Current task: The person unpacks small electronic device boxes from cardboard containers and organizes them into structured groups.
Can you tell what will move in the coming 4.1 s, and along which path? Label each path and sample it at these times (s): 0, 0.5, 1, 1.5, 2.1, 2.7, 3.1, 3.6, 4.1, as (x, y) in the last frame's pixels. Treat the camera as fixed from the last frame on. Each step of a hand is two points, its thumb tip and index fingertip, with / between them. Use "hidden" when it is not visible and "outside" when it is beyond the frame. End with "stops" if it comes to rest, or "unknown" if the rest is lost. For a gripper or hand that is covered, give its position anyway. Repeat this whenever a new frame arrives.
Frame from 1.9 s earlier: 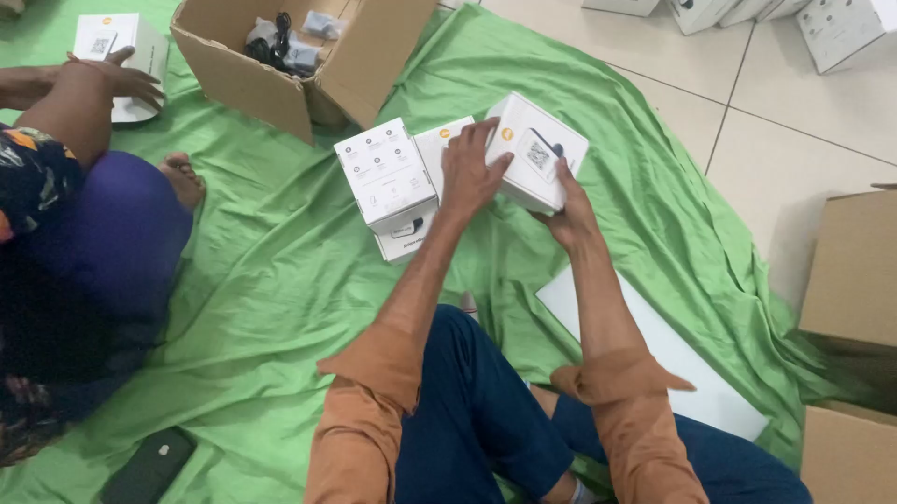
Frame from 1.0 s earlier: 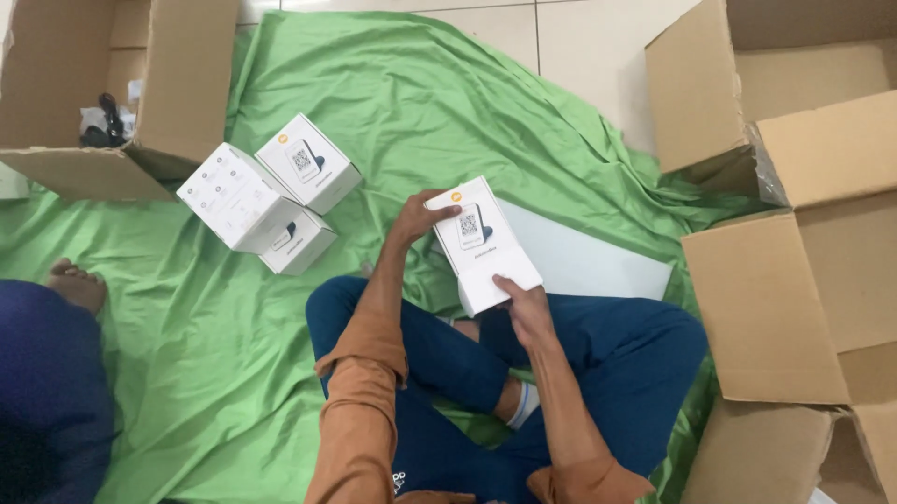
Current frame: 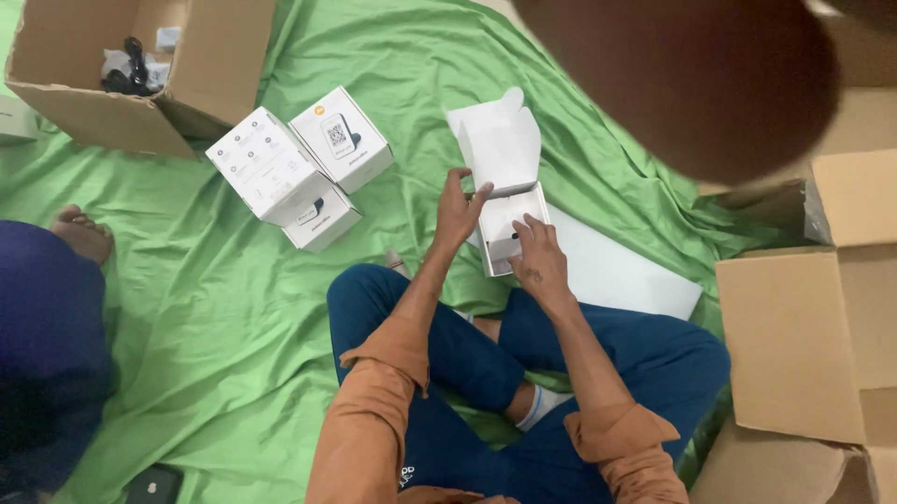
white cardboard cover insert: (510, 224) (510, 224) (510, 224) (510, 224) (503, 223) (521, 210) (597, 272) outside outside
left hand: (480, 182)/(462, 165) (491, 207)/(485, 177) (486, 220)/(479, 195) (485, 221)/(477, 194) (479, 218)/(475, 192) (470, 216)/(468, 192) (562, 258)/(562, 220) (526, 244)/(525, 231) (503, 220)/(505, 201)
right hand: (511, 263)/(516, 223) (504, 267)/(513, 226) (500, 261)/(511, 222) (501, 260)/(511, 223) (515, 247)/(506, 197) (524, 250)/(543, 196) (577, 307)/(601, 248) (823, 351)/outside (643, 262)/(665, 238)

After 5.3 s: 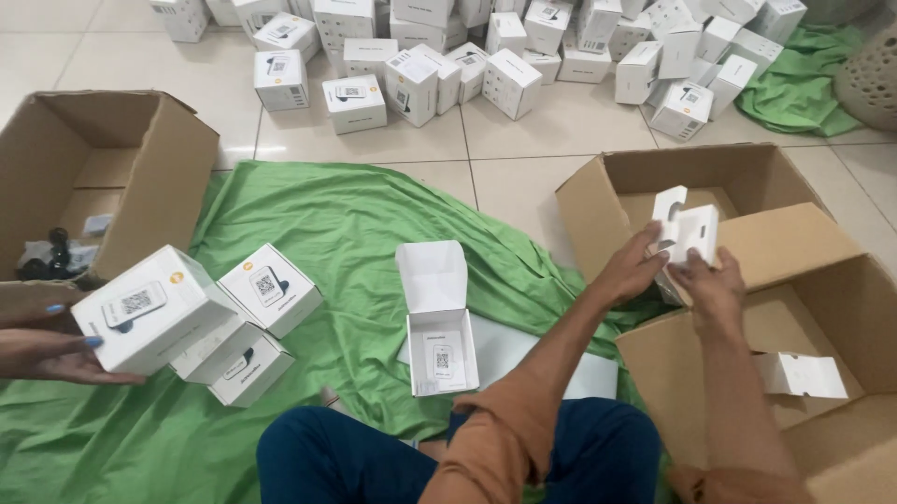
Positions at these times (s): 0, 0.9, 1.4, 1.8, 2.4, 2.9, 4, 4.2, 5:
white device box with QR code: (440, 340) (440, 321) (440, 332) (439, 344) stops
white leaflets with QR code: (443, 360) (441, 358) (438, 372) (434, 377) (421, 365) (490, 373) (665, 442) outside outside
left hand: (666, 251)/(656, 224) (430, 363)/(431, 348) (418, 353)/(419, 340) (413, 355)/(415, 342) (411, 354)/(412, 342) (478, 365)/(473, 357) (645, 448)/(632, 395) outside/(786, 479) (607, 403)/(604, 393)
right hand: (691, 252)/(709, 241) (445, 386)/(439, 328) (434, 373)/(429, 339) (423, 401)/(426, 340) (418, 391)/(419, 358) (488, 365)/(500, 340) (650, 446)/(645, 437) outside outside/(764, 488)

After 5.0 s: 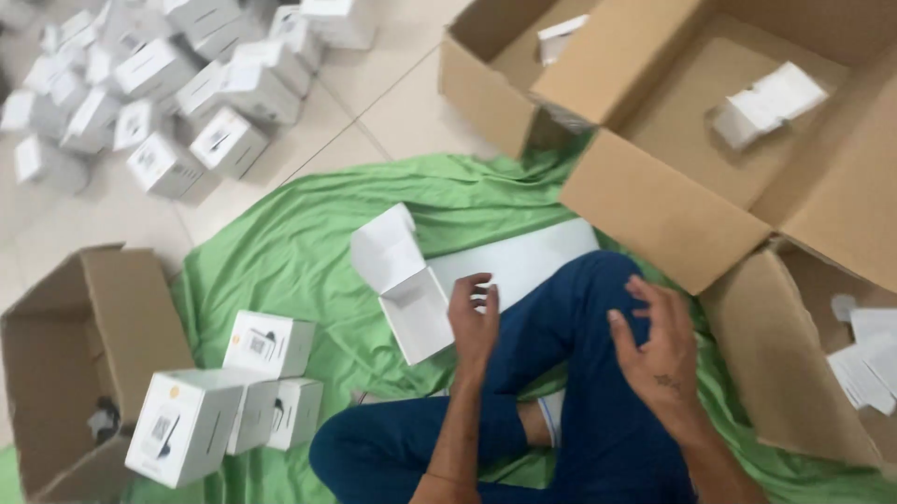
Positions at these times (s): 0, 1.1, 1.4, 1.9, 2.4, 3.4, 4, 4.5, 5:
white device box with QR code: (416, 305) (442, 347) (427, 336) (404, 327) (393, 322) (380, 248) hidden hidden hidden
white device box with QR code: (185, 426) (185, 426) (185, 426) (185, 426) (185, 426) (185, 426) (185, 426) (255, 344) (426, 306)
left hand: (492, 286)/(488, 277) (374, 352)/(372, 328) (375, 350)/(352, 339) (345, 381)/(330, 354) (333, 355)/(323, 340) (338, 293)/(308, 276) (120, 498)/outside (190, 410)/(160, 406) (407, 351)/(401, 347)
right hand: (614, 312)/(634, 276) (413, 313)/(403, 305) (403, 342)/(398, 300) (406, 347)/(385, 309) (387, 330)/(375, 297) (355, 267)/(367, 221) (204, 391)/(217, 353) (244, 362)/(249, 334) (426, 298)/(429, 286)

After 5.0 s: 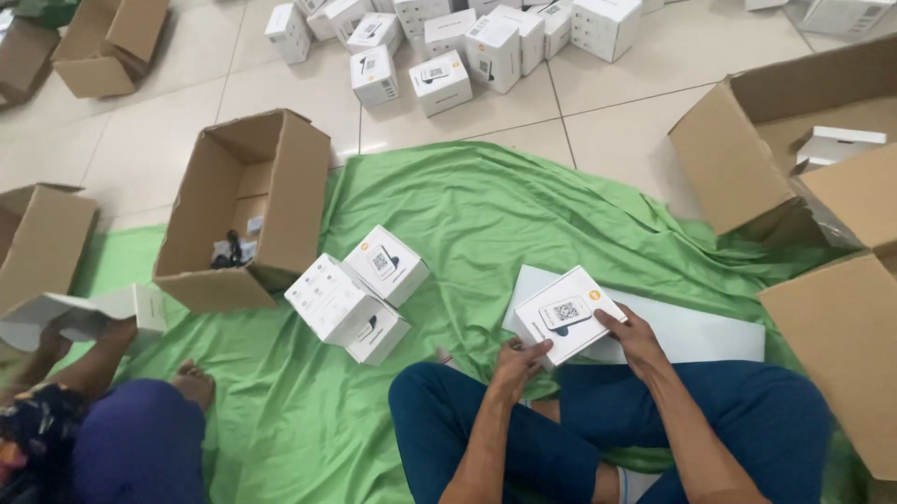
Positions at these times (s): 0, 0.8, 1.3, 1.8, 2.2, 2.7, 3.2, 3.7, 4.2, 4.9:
white device box with QR code: (568, 316) (557, 316) (550, 328) (538, 329) (553, 334) (571, 332) (571, 332) (571, 332) (567, 324) (607, 321)
white cardboard cover insert: hidden (553, 348) (545, 336) (531, 344) (560, 343) (748, 363) outside outside stops
folded white cardboard tray: hidden hidden hidden hidden hidden (567, 340) (567, 340) (565, 336) (543, 327) (627, 318)
left hand: (549, 346)/(532, 338) (554, 310)/(552, 291) (521, 352)/(512, 317) (506, 346)/(488, 325) (533, 335)/(526, 309) (745, 342)/(738, 327) outside (561, 349)/(561, 331) (540, 334)/(532, 320) (649, 317)/(647, 309)
right hand: (597, 312)/(597, 303) (582, 344)/(601, 276) (556, 325)/(559, 300) (548, 375)/(541, 321) (571, 379)/(564, 313) (787, 417)/(876, 372) outside (594, 363)/(591, 328) (567, 339)/(562, 324) (696, 323)/(712, 311)

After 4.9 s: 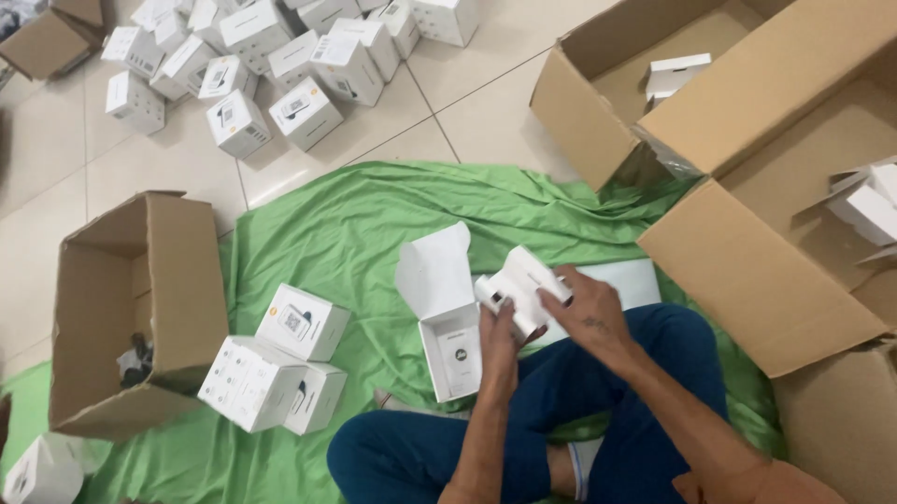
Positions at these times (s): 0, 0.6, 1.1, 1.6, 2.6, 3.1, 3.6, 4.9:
white device box with QR code: (451, 340) (451, 340) (425, 341) (435, 342) (458, 319) stops
folded white cardboard tray: (521, 291) (675, 45) stops
white leaflets with QR code: (458, 356) (458, 356) (437, 368) (440, 369) (455, 350) outside outside outside
large cardboard carton with wide flaps: (806, 182) (806, 182) (806, 182) (806, 182) (806, 182) (806, 182) (806, 182) outside
left hand: (506, 301)/(508, 291) (453, 266)/(451, 260) (422, 359)/(423, 346) (423, 358)/(426, 343) (451, 352)/(438, 329) outside outside (810, 368)/(833, 335)
right hand: (540, 294)/(553, 276) (575, 219)/(586, 199) (450, 357)/(440, 340) (451, 347)/(449, 340) (486, 365)/(467, 317) outside outside outside

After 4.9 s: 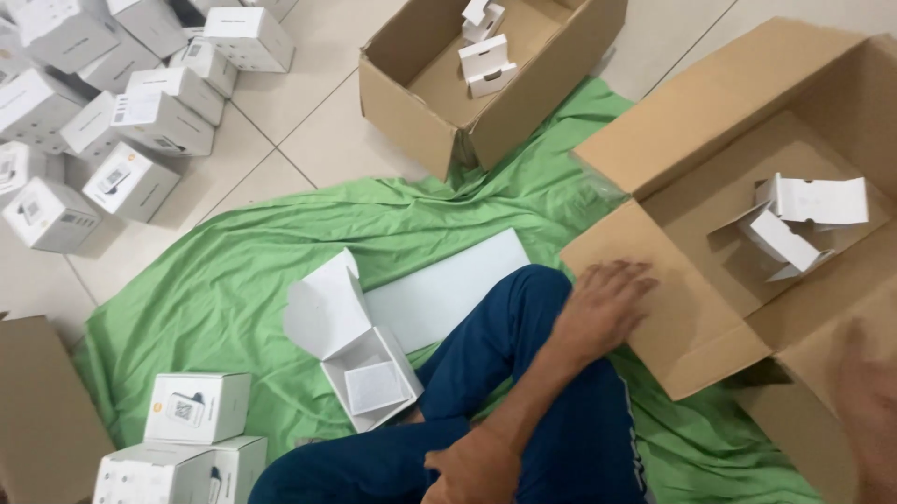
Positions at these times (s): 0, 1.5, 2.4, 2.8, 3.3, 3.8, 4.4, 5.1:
small white booklet: (374, 388) (342, 366) (319, 370) (776, 349) outside outside hidden hidden
large cardboard carton with wide flaps: (771, 210) (408, 406) (408, 406) (408, 406) outside outside (769, 45) (686, 50)
smaller open cardboard carton: (484, 70) (484, 70) (484, 70) (484, 70) (484, 70) (521, 79) (449, 121) (461, 116)
left hand: (643, 316)/(651, 282) (379, 385)/(374, 377) (306, 361)/(295, 345) (749, 358)/(733, 309) (725, 300)/(728, 272) (611, 199)/(597, 136) (546, 191)/(538, 181) (549, 204)/(541, 192)
right hand: (769, 308)/(807, 269) (351, 341)/(359, 307) (337, 359)/(338, 346) (796, 351)/(833, 338) outside (729, 307)/(730, 299) (771, 195)/(742, 175) (720, 152)/(697, 147)

